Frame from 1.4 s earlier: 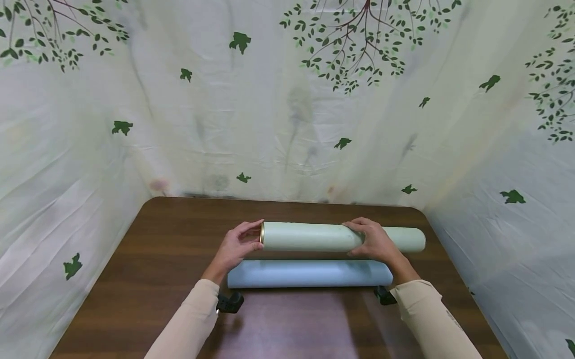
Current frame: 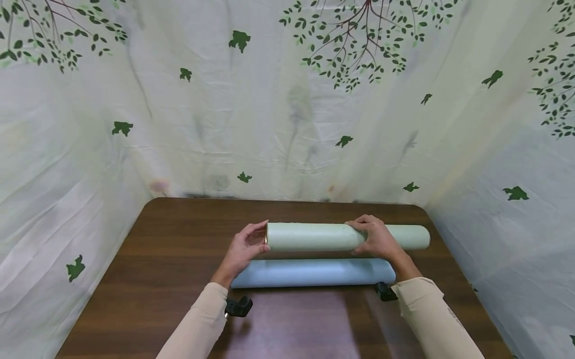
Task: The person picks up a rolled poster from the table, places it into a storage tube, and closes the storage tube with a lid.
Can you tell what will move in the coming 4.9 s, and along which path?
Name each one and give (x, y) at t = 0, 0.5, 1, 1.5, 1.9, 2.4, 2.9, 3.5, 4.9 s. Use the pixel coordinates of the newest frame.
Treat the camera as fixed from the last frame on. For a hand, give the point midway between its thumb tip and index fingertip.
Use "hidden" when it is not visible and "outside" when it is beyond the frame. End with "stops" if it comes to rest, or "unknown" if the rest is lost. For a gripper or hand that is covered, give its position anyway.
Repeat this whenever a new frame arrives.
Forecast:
pale green storage tube: (346, 237) (346, 237) (345, 238) (344, 238) (343, 234) (342, 228) (332, 219) (321, 225) hidden
left hand: (261, 234) (262, 234) (266, 235) (273, 237) (280, 234) (281, 227) (271, 220) (264, 225) unknown
right hand: (340, 238) (340, 237) (339, 237) (337, 237) (334, 234) (331, 227) (320, 218) (308, 225) unknown

